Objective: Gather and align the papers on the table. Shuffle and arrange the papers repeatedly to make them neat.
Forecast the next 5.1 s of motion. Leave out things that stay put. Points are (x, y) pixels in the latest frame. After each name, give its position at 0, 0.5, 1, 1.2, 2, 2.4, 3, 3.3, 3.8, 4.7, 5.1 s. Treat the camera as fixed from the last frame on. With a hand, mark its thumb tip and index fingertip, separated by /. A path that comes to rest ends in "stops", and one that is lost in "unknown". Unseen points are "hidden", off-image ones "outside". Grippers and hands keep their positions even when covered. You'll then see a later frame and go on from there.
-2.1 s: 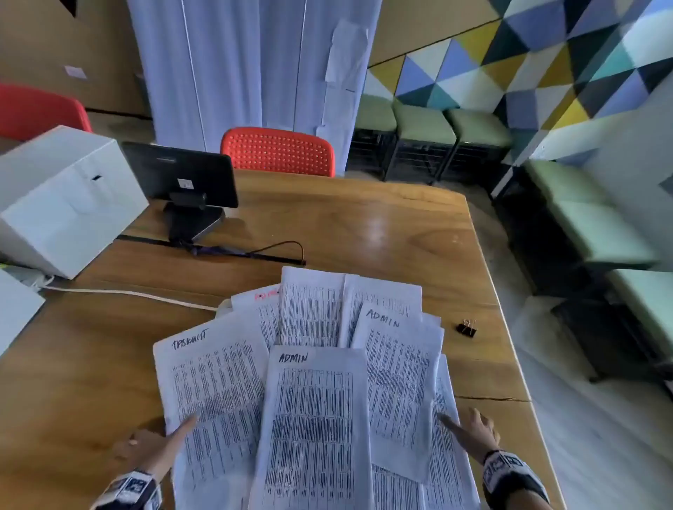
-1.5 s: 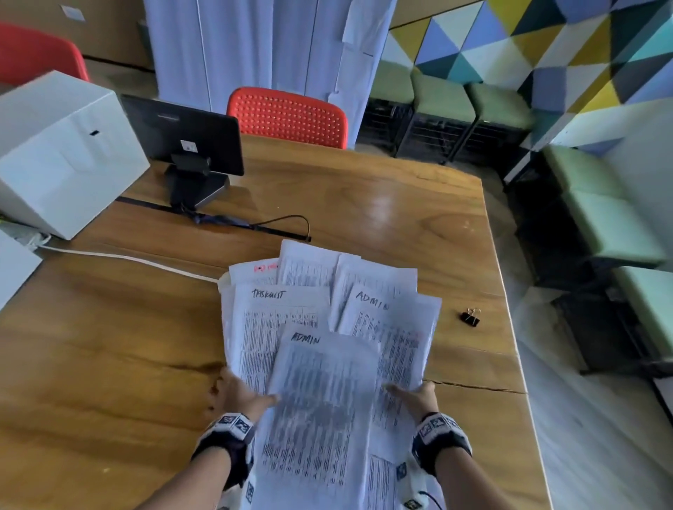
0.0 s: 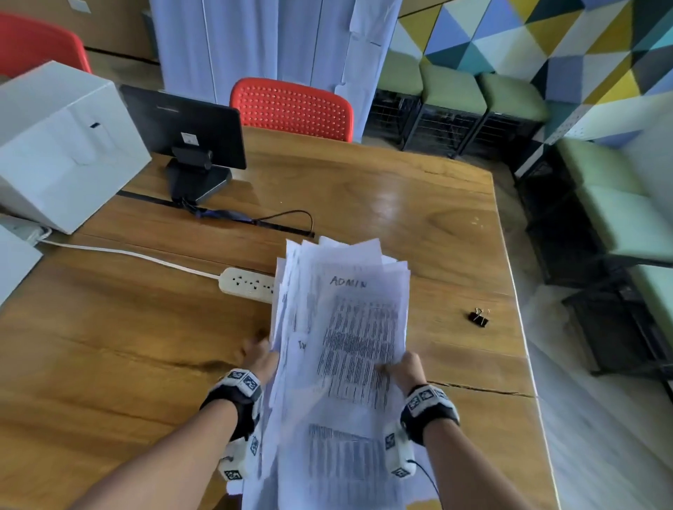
stack of printed white papers: (334, 373) (341, 374) (353, 360) (396, 283) (415, 301) (404, 280) (424, 218) (403, 260) (407, 264) (372, 287) (374, 298)
left hand: (278, 349)/(277, 354) (306, 365)/(272, 348) (304, 373)/(299, 367) (320, 330)/(310, 328) (345, 310)/(346, 294) (339, 290)/(323, 288) (343, 257)/(344, 236) (347, 289)/(335, 264) (345, 294)/(339, 280) (337, 277)/(331, 269) (334, 300)/(331, 268)
right hand: (368, 367)/(383, 369) (364, 376)/(402, 382) (378, 384)/(392, 383) (407, 352)/(416, 351) (432, 342)/(446, 308) (434, 309)/(439, 296) (438, 298)/(441, 291) (421, 319)/(426, 311) (419, 317)/(428, 293) (420, 282)/(442, 206) (412, 297)/(430, 261)

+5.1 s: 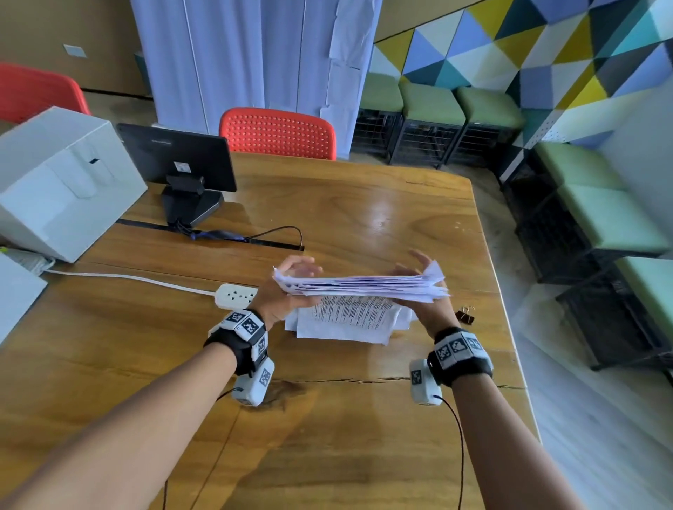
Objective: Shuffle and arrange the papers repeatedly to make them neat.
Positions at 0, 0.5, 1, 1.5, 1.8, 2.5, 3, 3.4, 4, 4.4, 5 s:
stack of printed white papers: (355, 300) (364, 296) (359, 300) (366, 326) (360, 339) (347, 336) (342, 303) (372, 281) (359, 323) (343, 322) (379, 302)
left hand: (319, 304)/(315, 275) (323, 288)/(322, 281) (327, 299)/(321, 280) (330, 317)/(341, 283) (315, 302)/(325, 298) (287, 309)/(290, 285) (289, 274)/(296, 256) (304, 276)/(281, 270) (288, 322)/(285, 294) (295, 310)/(290, 293) (364, 288)/(344, 268)
right hand: (390, 297)/(404, 262) (394, 309)/(416, 291) (386, 313)/(394, 301) (388, 304)/(388, 289) (411, 317)/(426, 309) (399, 363)/(397, 336) (400, 343)/(396, 336) (417, 316)/(416, 315) (413, 347)/(416, 334) (408, 346)/(413, 334) (404, 259)/(393, 250)

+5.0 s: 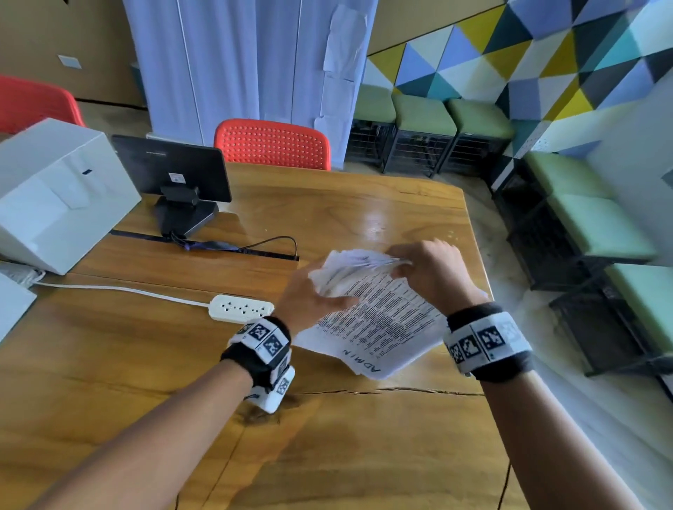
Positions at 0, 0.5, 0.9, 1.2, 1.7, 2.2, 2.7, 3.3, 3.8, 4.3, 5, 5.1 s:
stack of printed white papers: (373, 313) (360, 317) (357, 307) (353, 307) (361, 298) (355, 315) (339, 315) (361, 353) (344, 350) (360, 323) (363, 333) (373, 332)
left hand: (358, 299)/(338, 279) (330, 301)/(322, 284) (317, 291)/(318, 264) (323, 284)/(323, 280) (323, 291)/(318, 271) (323, 302)/(319, 281) (304, 307)/(299, 283) (331, 328)/(327, 308) (294, 331)/(288, 312) (306, 326)/(293, 303) (293, 321)/(292, 302) (305, 331)/(307, 296)
right hand: (397, 270)/(387, 261) (415, 323)/(423, 291) (407, 294)/(406, 276) (392, 305)/(392, 299) (413, 313)/(411, 286) (394, 324)/(388, 311) (380, 317)/(384, 305) (390, 327)/(390, 320) (416, 372)/(410, 346) (420, 352)/(416, 342) (431, 327)/(432, 328) (434, 305)/(432, 309)

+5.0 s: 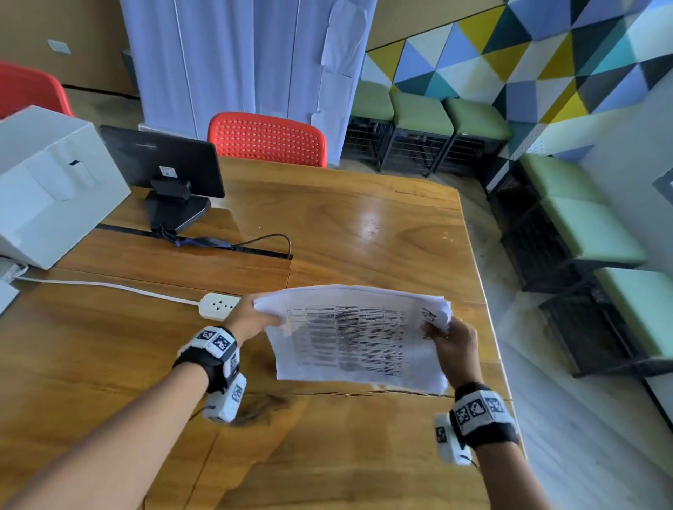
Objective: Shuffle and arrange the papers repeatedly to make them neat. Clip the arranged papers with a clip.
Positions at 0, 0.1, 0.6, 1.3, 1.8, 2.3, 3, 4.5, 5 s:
stack of printed white papers: (355, 336) (366, 336) (362, 325) (351, 317) (351, 319) (353, 316) (353, 310) (345, 357) (357, 346)
black binder clip: (453, 331) (453, 331) (453, 331) (453, 331) (453, 331) (453, 331) (453, 331) (422, 319) (396, 276)
left hand: (285, 322)/(284, 303) (297, 333)/(299, 297) (346, 307)/(342, 287) (316, 293)/(311, 274) (305, 313)/(311, 297) (309, 308)/(312, 301) (322, 310)/(318, 298) (326, 343)/(311, 339) (345, 339)/(340, 323)
right hand: (425, 331)/(425, 333) (428, 310)/(426, 313) (432, 317)/(432, 310) (409, 323)/(407, 302) (393, 333)/(389, 312) (389, 341)/(388, 312) (388, 335)/(386, 320) (425, 322)/(427, 319) (398, 284)/(402, 269)

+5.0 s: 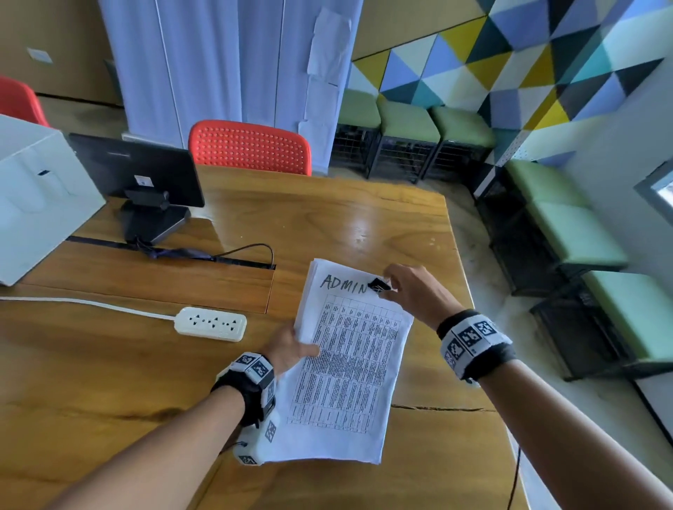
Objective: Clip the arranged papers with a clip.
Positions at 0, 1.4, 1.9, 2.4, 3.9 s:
stack of printed white papers: (339, 361) (363, 373) (372, 363) (365, 349) (424, 344)
black binder clip: (379, 286) (386, 266) (385, 255) (391, 251) (419, 276)
left hand: (326, 354)/(321, 337) (340, 360)/(339, 329) (348, 353)/(348, 315) (340, 345)/(340, 312) (391, 339)/(366, 323)
right hand: (380, 294)/(385, 278) (389, 269)/(400, 258) (377, 289)/(382, 275) (378, 285)/(377, 237) (449, 362)/(453, 355)

